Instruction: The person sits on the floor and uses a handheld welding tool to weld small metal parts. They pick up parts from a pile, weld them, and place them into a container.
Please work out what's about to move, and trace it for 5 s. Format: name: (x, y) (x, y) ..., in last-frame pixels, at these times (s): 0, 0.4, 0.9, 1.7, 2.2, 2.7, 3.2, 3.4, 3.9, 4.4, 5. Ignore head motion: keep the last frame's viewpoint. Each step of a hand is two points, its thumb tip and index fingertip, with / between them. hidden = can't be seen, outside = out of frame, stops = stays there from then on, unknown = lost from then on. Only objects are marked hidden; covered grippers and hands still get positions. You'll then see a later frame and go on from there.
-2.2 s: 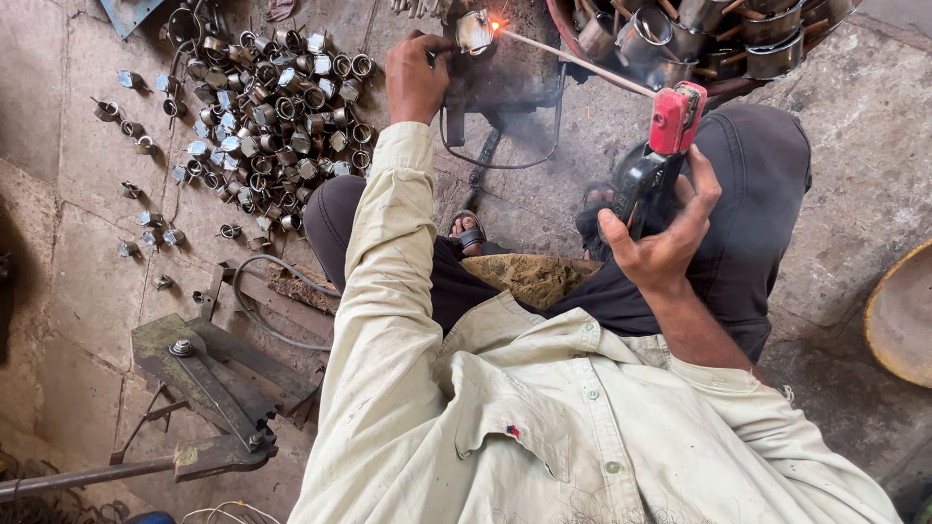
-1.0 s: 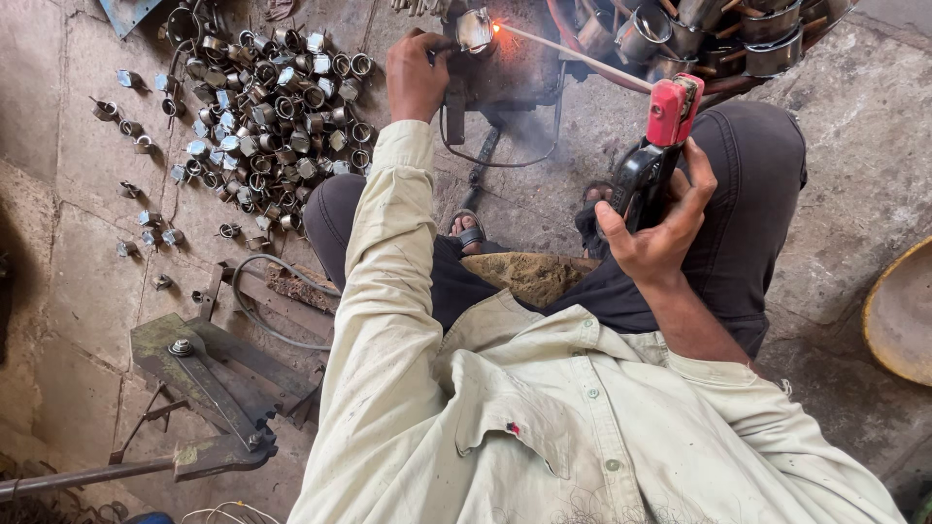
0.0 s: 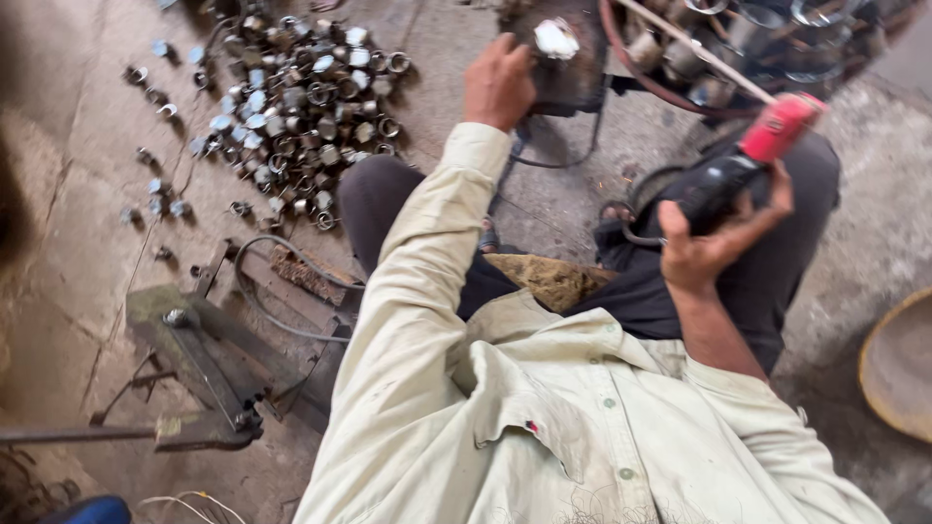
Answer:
red and black welding electrode holder with rod: (740, 166) (887, 220) outside outside (848, 189) (704, 179) (679, 159) stops
small metal cup with rod and cap: (555, 39) (354, 24) hidden hidden hidden hidden hidden hidden hidden hidden hidden
small metal cup with rod and cap: hidden hidden hidden outside (515, 52) (517, 42) stops
left hand: (521, 61)/(526, 56) (363, 58)/(327, 32) (647, 68)/(685, 31) outside (493, 49)/(489, 46) (489, 60)/(490, 45) (490, 53)/(487, 44) stops
right hand: (676, 204)/(775, 170) (814, 229)/(931, 222) (855, 228)/outside (857, 231)/outside (752, 218)/(870, 198) (642, 216)/(737, 168) (624, 202)/(707, 151) stops

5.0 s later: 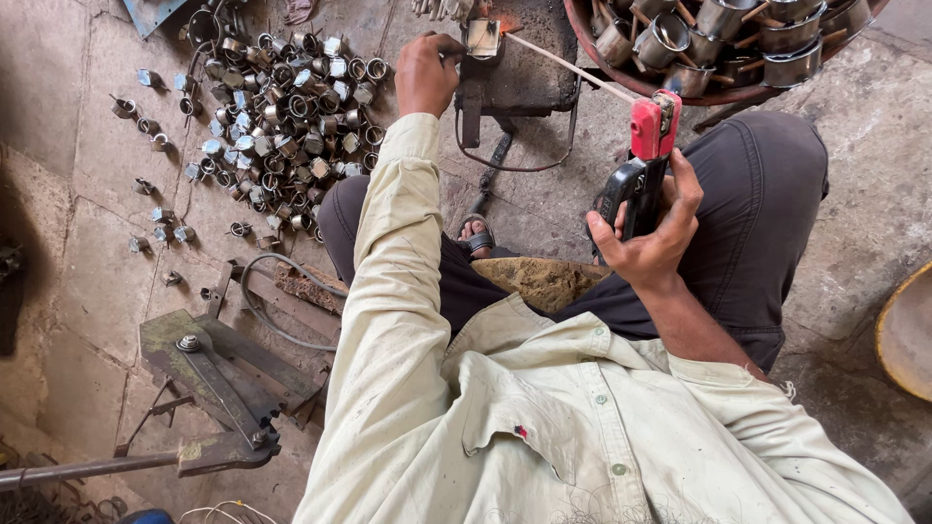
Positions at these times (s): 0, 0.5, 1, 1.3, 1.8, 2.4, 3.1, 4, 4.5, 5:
red and black welding electrode holder with rod: (642, 164) (641, 161) (642, 157) (661, 145) (666, 144) (664, 141) stops
right hand: (595, 209)/(671, 153) (594, 210)/(672, 153) (594, 206)/(673, 150) (605, 196)/(692, 143) (609, 196)/(692, 145) (608, 193)/(693, 141) (607, 196)/(691, 144) (609, 192)/(690, 141) stops

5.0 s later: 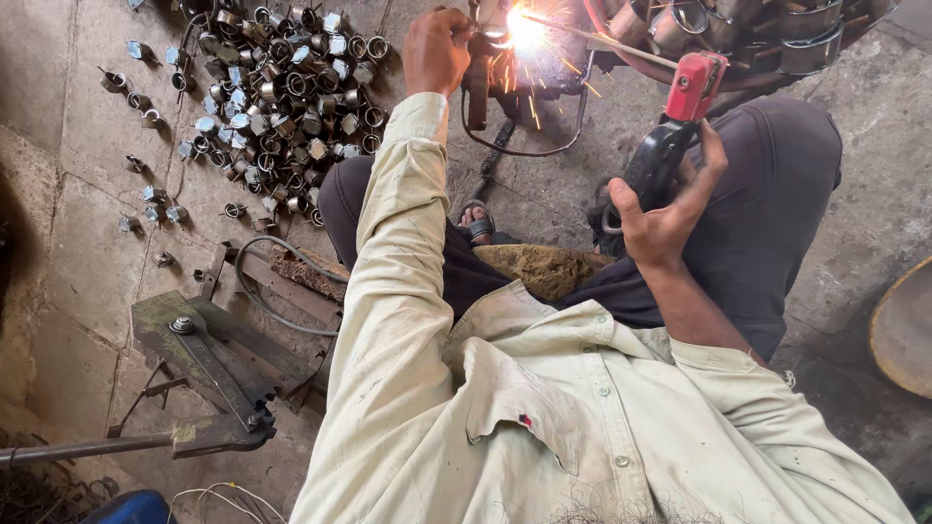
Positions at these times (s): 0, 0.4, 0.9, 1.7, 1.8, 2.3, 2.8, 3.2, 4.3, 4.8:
red and black welding electrode holder with rod: (674, 128) (696, 134) (650, 162) (631, 172) (631, 169) (638, 169) (631, 164) (632, 164) (645, 165) (633, 165)
small metal cup with rod and cap: (491, 16) (492, 13) (487, 14) (486, 16) (486, 16) (485, 18) (486, 19) (487, 19) (485, 16) (482, 34)
right hand: (616, 182)/(699, 130) (631, 181)/(727, 134) (596, 203)/(684, 141) (587, 211)/(656, 144) (587, 210)/(656, 143) (590, 206)/(664, 140) (586, 205)/(662, 137) (588, 203)/(660, 137) (595, 201)/(671, 139) (583, 205)/(670, 142)

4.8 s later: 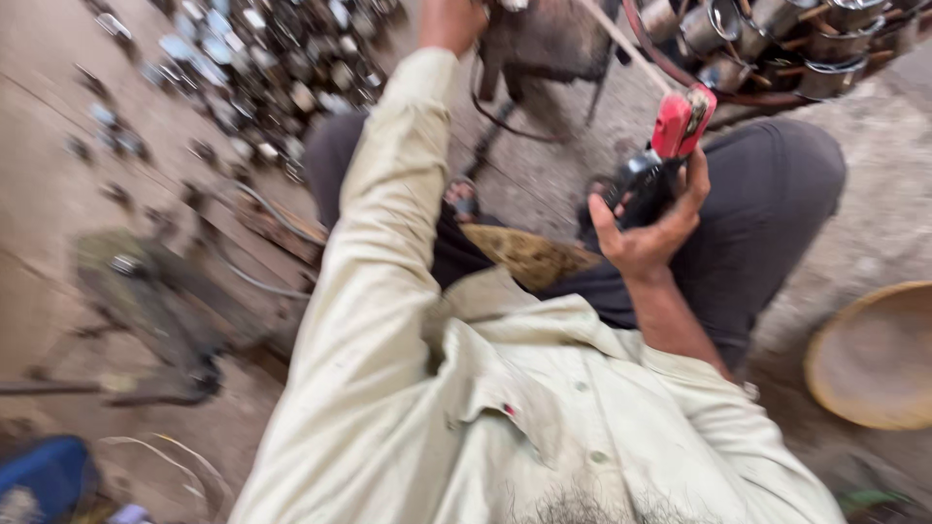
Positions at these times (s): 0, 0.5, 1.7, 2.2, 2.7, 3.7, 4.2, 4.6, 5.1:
red and black welding electrode holder with rod: (657, 163) (674, 169) (755, 180) outside outside outside (839, 308) (771, 312) (771, 312)
small metal cup with rod and cap: (510, 3) outside (520, 5) outside hidden hidden hidden hidden hidden
small metal cup with rod and cap: hidden hidden outside outside outside outside (549, 51) (519, 159) (475, 164)
left hand: (488, 3)/outside outside (509, 30)/(500, 25) (316, 13)/outside (725, 55)/(766, 9) outside (516, 67)/(505, 36) (527, 143)/(519, 115) (518, 147)/(511, 118)
right hand: (599, 197)/(698, 145) (613, 199)/(714, 166) (639, 209)/(741, 174) (866, 243)/outside (892, 261)/(909, 192) (880, 266)/(859, 204) (832, 308)/(814, 271) (829, 300)/(841, 296) (523, 195)/(518, 186)

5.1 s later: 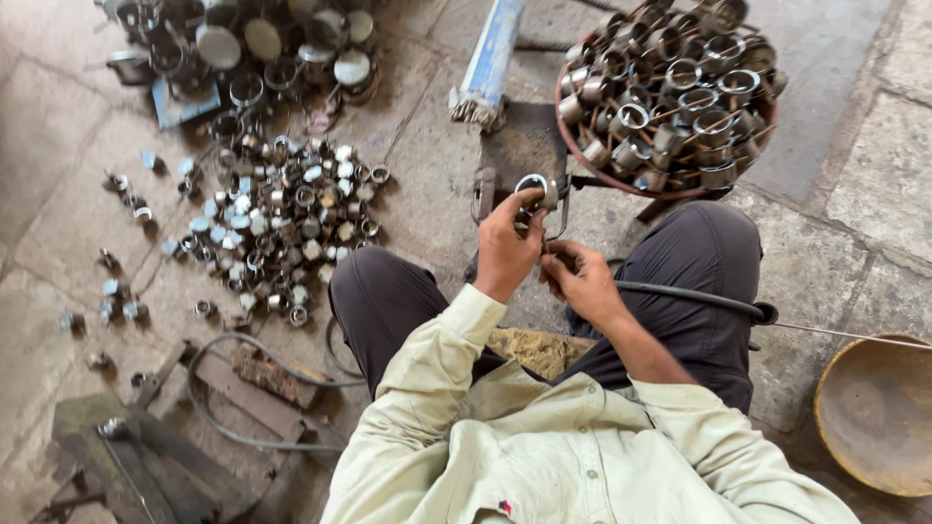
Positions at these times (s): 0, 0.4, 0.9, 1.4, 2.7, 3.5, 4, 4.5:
red and black welding electrode holder with rod: (766, 314) (766, 314) (766, 314) (766, 314) (766, 314) (766, 314) (749, 305) (792, 262)
small metal cup with rod and cap: (536, 194) (516, 189) (530, 194) (534, 191) (561, 232) (493, 142) (497, 141) (504, 142)
left hand: (543, 211)/(539, 189) (526, 218)/(511, 166) (540, 224)/(529, 175) (544, 219)/(523, 177) (543, 228)/(552, 215) (468, 142)/(464, 151) (473, 142)/(471, 149) (482, 150)/(479, 150)
right hand: (544, 257)/(538, 253) (546, 249)/(534, 245) (555, 237)/(542, 231) (557, 233)/(544, 231) (588, 233)/(579, 239) (772, 346)/(735, 374) (753, 320)/(720, 311) (831, 296)/(802, 272)

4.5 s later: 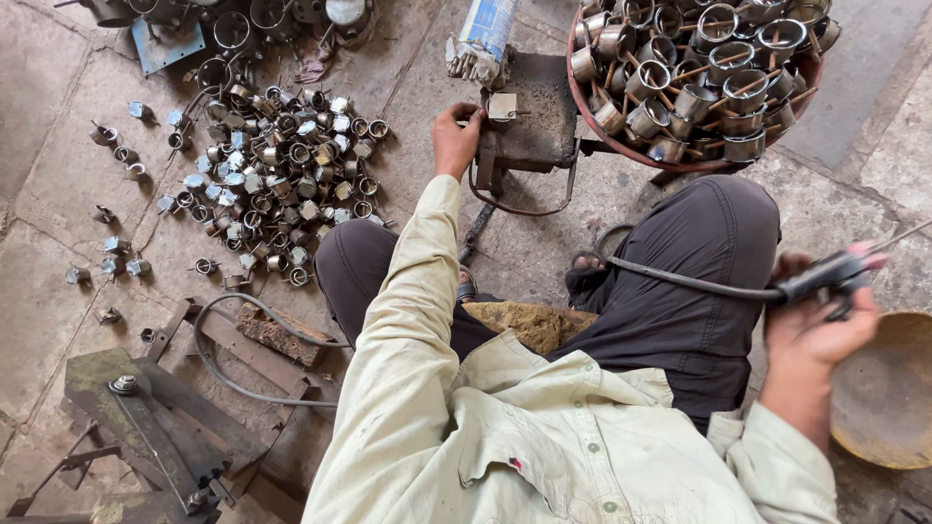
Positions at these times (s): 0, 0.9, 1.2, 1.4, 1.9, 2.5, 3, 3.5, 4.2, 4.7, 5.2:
red and black welding electrode holder with rod: (830, 277) (683, 175) (673, 164) (672, 162) (672, 160) (681, 157) (667, 164) (682, 151) (706, 138) (696, 141) (692, 142)
left hand: (480, 111)/(477, 110) (469, 121)/(473, 111) (466, 126)/(472, 118) (467, 128)/(475, 118) (464, 129)/(473, 120) (468, 126)/(475, 121) stops
right hand: (867, 289)/(837, 258) (587, 248)/(647, 202) (580, 246)/(635, 196) (579, 243)/(631, 198) (579, 243)/(629, 194) (581, 243)/(635, 196) (574, 246)/(629, 193) (582, 238)/(632, 192) (604, 229)/(642, 197) (597, 230)/(638, 192) (595, 229)/(637, 192)

